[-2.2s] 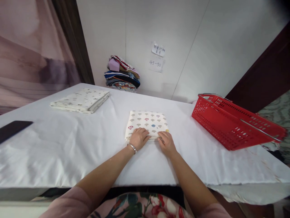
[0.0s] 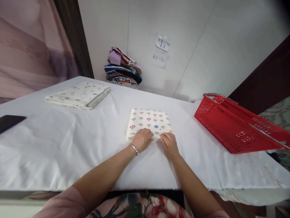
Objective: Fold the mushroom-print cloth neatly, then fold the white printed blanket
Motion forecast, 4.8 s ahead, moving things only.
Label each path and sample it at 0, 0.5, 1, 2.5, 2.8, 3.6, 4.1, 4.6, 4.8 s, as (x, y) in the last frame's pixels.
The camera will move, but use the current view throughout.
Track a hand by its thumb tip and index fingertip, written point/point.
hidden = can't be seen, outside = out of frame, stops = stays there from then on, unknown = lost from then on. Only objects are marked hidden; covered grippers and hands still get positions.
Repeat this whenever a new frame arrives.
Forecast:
left hand: (152, 139)/(153, 137) (153, 139)/(152, 137) (153, 139)/(153, 136) (137, 131)/(132, 137) (135, 132)/(130, 137) (144, 133)/(142, 126) stops
right hand: (163, 139)/(159, 136) (162, 141)/(159, 136) (161, 139)/(158, 134) (162, 139)/(159, 135) (162, 139)/(159, 135) (162, 140)/(159, 135) (165, 135)/(164, 130) (157, 128)/(158, 123) (157, 128)/(158, 123)

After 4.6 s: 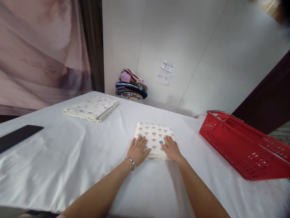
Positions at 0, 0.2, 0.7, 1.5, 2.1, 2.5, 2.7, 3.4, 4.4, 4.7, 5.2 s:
left hand: (149, 149)/(148, 141) (149, 147)/(147, 140) (146, 145)/(143, 137) stops
right hand: (162, 144)/(164, 138) (162, 144)/(164, 138) (162, 135)/(164, 131) (142, 130)/(144, 125) (138, 127)/(138, 123) (167, 133)/(168, 129) (168, 133)/(169, 130) (173, 148)/(174, 140) (168, 154)/(165, 150) (169, 153)/(165, 152) (168, 156)/(164, 152)

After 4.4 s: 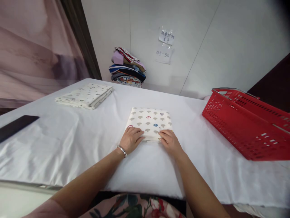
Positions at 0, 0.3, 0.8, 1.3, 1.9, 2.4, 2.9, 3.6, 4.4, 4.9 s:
mushroom-print cloth: (150, 124) (149, 123) (149, 123) (148, 124) (147, 125) (148, 125) (140, 126) (149, 126) stops
left hand: (143, 137)/(145, 133) (143, 136)/(145, 135) (144, 139)/(145, 135) (131, 130)/(132, 128) (129, 129)/(126, 125) (129, 129)/(126, 124) (122, 114)/(119, 112) (134, 111)/(133, 110) (136, 124)/(135, 126) (136, 127)/(136, 128)
right hand: (161, 138)/(157, 134) (161, 137)/(158, 135) (161, 140)/(157, 136) (161, 140)/(158, 138) (166, 134)/(166, 132) (168, 134)/(171, 127) (158, 142)/(158, 134) (167, 128)/(169, 123) (154, 128)/(154, 121) (148, 119)/(147, 114)

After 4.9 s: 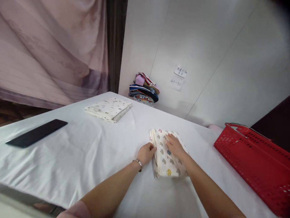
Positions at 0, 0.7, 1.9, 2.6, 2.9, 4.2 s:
right hand: (167, 141)/(165, 136) (161, 129)/(161, 133) (162, 145)/(160, 143) (161, 151)/(159, 152) (158, 153)/(159, 152) (161, 150)/(159, 152)

